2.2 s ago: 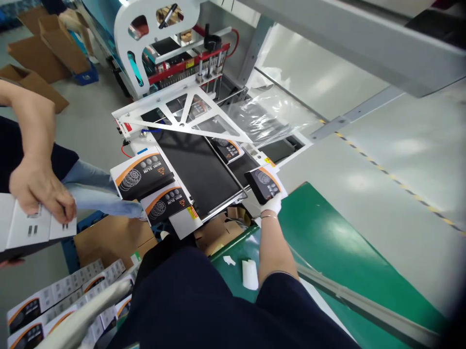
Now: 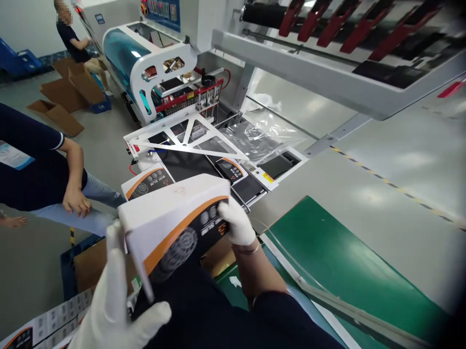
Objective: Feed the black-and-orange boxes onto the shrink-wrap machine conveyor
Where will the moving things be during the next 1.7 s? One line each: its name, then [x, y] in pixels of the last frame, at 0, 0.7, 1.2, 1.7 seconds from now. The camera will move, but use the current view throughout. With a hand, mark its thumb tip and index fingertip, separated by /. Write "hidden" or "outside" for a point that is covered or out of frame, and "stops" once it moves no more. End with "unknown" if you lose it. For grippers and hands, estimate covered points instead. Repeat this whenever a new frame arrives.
black-and-orange box: [178, 233] [266, 203] [258, 193] [249, 181]
left hand: [156, 293]/[101, 251] [115, 279]/[128, 268] [132, 272]/[133, 260] [123, 229]/[114, 218]
right hand: [219, 204]/[204, 178] [285, 211]/[276, 208] unknown

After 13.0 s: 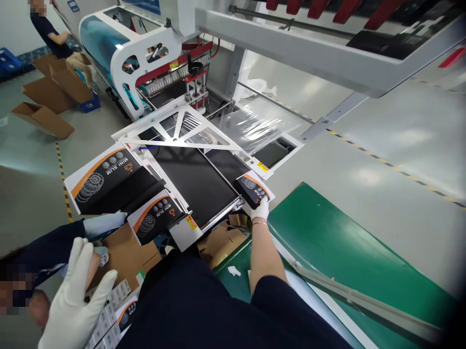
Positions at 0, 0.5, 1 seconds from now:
black-and-orange box: [253, 189] [238, 176] [238, 176]
black-and-orange box: [108, 180] [108, 180] [106, 207]
right hand: [265, 196]/[263, 193] [198, 159]/[197, 154] [150, 188]/[146, 157]

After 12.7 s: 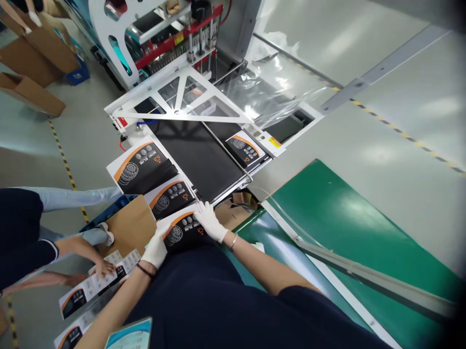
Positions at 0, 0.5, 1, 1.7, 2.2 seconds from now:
black-and-orange box: [182, 229] [228, 176] [248, 171] [264, 168] [249, 151]
left hand: [173, 221]/[179, 214] [173, 250]/[164, 219] [168, 249]/[163, 230] [167, 245]/[161, 228] [159, 220]/[150, 215]
right hand: [193, 215]/[193, 209] [261, 162]/[244, 157] unknown

